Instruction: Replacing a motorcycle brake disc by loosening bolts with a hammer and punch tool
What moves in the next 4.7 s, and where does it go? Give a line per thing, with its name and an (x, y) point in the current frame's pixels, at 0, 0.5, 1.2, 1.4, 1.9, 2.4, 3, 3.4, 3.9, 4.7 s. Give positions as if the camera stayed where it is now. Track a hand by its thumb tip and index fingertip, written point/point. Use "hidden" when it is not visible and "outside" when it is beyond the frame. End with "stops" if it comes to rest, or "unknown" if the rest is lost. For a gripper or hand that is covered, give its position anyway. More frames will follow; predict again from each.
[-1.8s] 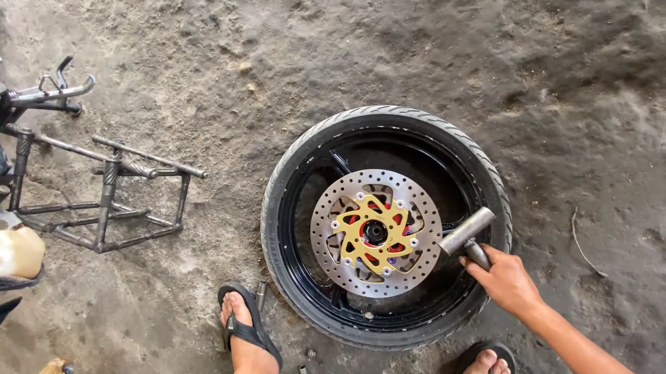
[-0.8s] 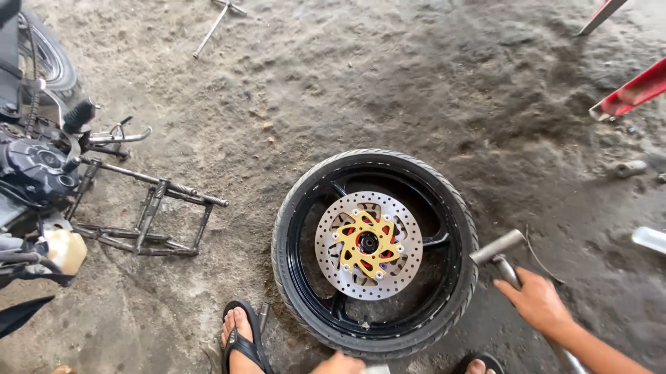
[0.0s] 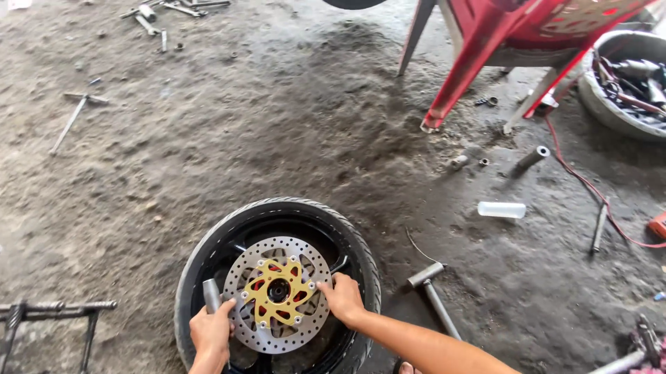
gold and silver brake disc: (278, 294) (439, 230) (465, 224) stops
cylindrical steel punch (impact driver): (213, 301) (306, 278) (276, 293) (257, 267) (267, 268) (276, 295) (288, 289) (292, 293) (288, 290) (286, 314)
left hand: (230, 301)/(226, 302) (323, 288)/(322, 276) (287, 281)/(290, 286) (267, 260)/(267, 258) (281, 259)/(279, 261) (300, 299)/(297, 287) (309, 274)/(306, 287) (299, 272)/(298, 276) (309, 286)/(309, 279) (307, 309)/(310, 304)
right hand: (321, 285)/(329, 291) (481, 251)/(479, 245) (475, 267)/(475, 271) (389, 257)/(386, 253) (297, 267)/(288, 257) (281, 302)/(277, 286) (332, 274)/(319, 248) (380, 350)/(364, 325) (351, 360)/(336, 348) (364, 365)/(355, 360)

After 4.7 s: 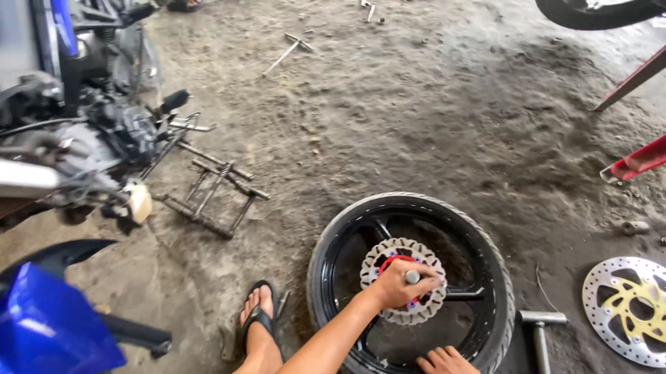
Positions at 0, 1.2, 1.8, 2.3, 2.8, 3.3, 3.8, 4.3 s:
steel T-shaped hammer: (540, 341) hidden (460, 291) (494, 282) (544, 267) (505, 313) (501, 311) (499, 307)
cylindrical steel punch (impact driver): (412, 277) (409, 288) (412, 285) (418, 290) (415, 283) (418, 292) (431, 301) (390, 244)
left hand: (435, 284)/(437, 281) (432, 287)/(419, 297) (427, 282)/(420, 290) (432, 291)/(430, 291) (432, 293)/(431, 278) (431, 299)/(432, 286) (437, 305)/(439, 294) (409, 252)/(412, 248)

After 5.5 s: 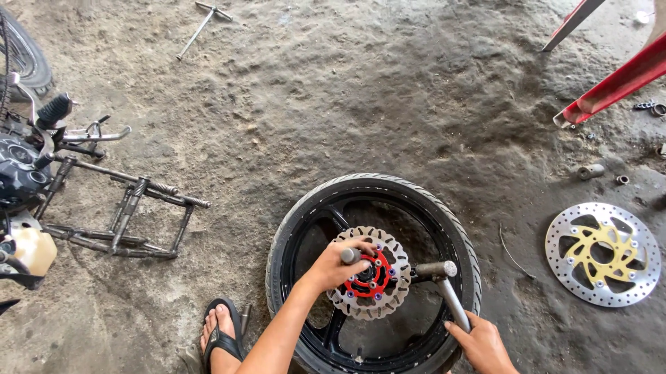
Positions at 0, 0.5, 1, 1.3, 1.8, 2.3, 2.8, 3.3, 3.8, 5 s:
steel T-shaped hammer: (450, 295) (453, 292) (387, 270) (406, 230) (419, 243) (494, 245) (389, 260) (421, 249) (436, 273) (442, 277)
cylindrical steel punch (impact driver): (352, 257) (349, 244) (342, 246) (341, 248) (342, 245) (344, 249) (339, 250) (333, 238) (350, 241) (359, 247)
left hand: (364, 267)/(371, 255) (374, 246)/(367, 252) (354, 243)/(355, 245) (356, 235)/(345, 254) (346, 225)/(350, 241) (365, 256)/(352, 261) (352, 236)/(352, 249) (355, 251)/(358, 249) (357, 253)/(362, 228) (380, 257)/(380, 253)
right hand: (450, 327)/(456, 323) (453, 323)/(460, 317) (397, 300)/(408, 302) (411, 288)/(407, 257) (426, 284)/(428, 278) (457, 287)/(468, 292) (414, 293)/(415, 296) (423, 288)/(433, 297) (443, 307)/(447, 310) (445, 310)/(448, 315)

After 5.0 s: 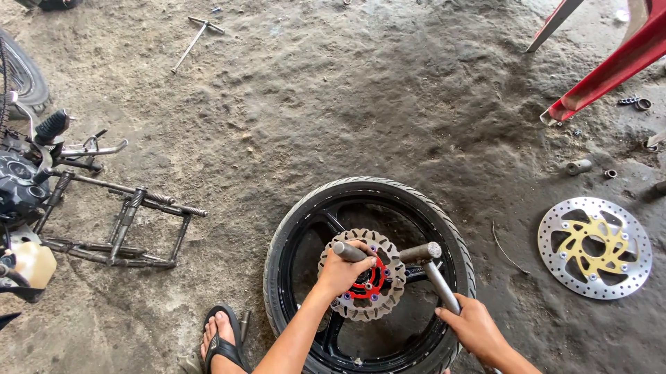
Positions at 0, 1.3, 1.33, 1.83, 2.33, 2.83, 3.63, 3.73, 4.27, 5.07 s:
steel T-shaped hammer: (437, 279) (397, 277) (400, 273) (404, 281) (497, 246) (444, 253) (444, 280) (443, 279) (446, 288) (434, 274)
cylindrical steel punch (impact driver): (352, 252) (359, 263) (360, 263) (361, 259) (363, 251) (355, 256) (366, 254) (368, 260) (324, 264) (333, 274)
left hand: (373, 261)/(373, 258) (379, 260)/(382, 257) (379, 259)/(380, 261) (376, 243)/(374, 256) (369, 237)/(367, 252) (364, 268)/(361, 243) (376, 267)/(379, 258) (376, 269)/(381, 262) (340, 278)/(342, 270) (347, 285)/(347, 273)
right hand: (441, 313)/(445, 317) (434, 316)/(434, 307) (436, 313)/(435, 299) (437, 320)/(432, 301) (519, 301)/(510, 292) (453, 294)/(457, 294) (455, 317)/(459, 322) (454, 318)/(458, 322) (456, 326)/(462, 331) (444, 312)/(451, 320)

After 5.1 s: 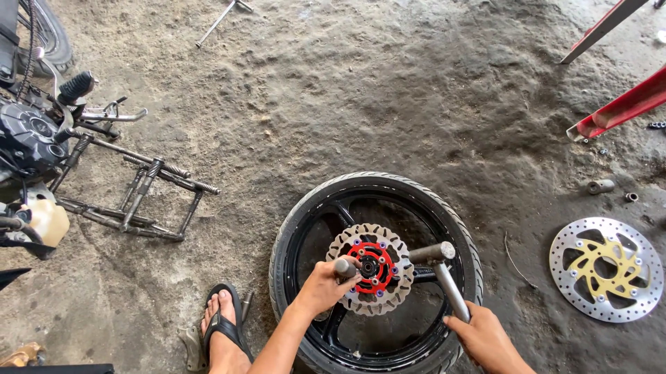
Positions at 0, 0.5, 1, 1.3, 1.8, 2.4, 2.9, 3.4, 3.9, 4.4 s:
steel T-shaped hammer: (446, 282) (401, 286) (512, 206) (407, 266) hidden hidden (486, 359) stops
left hand: (359, 282)/(361, 270) (363, 269)/(352, 278) (361, 267)/(350, 283) (354, 255)/(352, 272) (349, 284)/(344, 258) (362, 282)/(338, 272) (341, 278)/(340, 269) (339, 280)/(337, 279) (343, 273)/(337, 276) (348, 274)/(347, 267)
right hand: (450, 320)/(457, 329) (420, 324)/(423, 313) (438, 303)/(438, 275) (439, 299)/(437, 276) unknown

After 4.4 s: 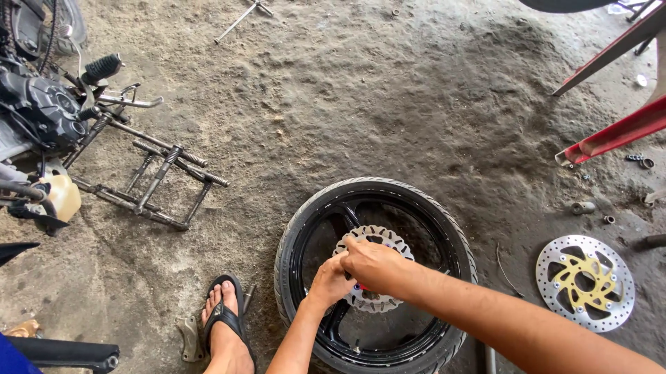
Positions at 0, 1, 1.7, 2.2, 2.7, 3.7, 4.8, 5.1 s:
cylindrical steel punch (impact driver): (349, 263) (349, 261) (348, 261) (351, 260) (350, 262) (352, 262) (389, 255) (384, 255)
left hand: (359, 272)/(358, 266) (356, 274)/(352, 269) (358, 275)/(360, 260) (361, 275)/(358, 267) (357, 274)/(359, 264) (356, 277)/(358, 265) (377, 268)/(382, 255) (382, 267)/(385, 257)
right hand: (353, 267)/(350, 263) (358, 265)/(356, 258) (354, 274)/(352, 264) (365, 275)/(350, 270) (359, 276)/(349, 273) (365, 270)/(360, 262) (394, 255)/(401, 249) (398, 259)/(393, 255)

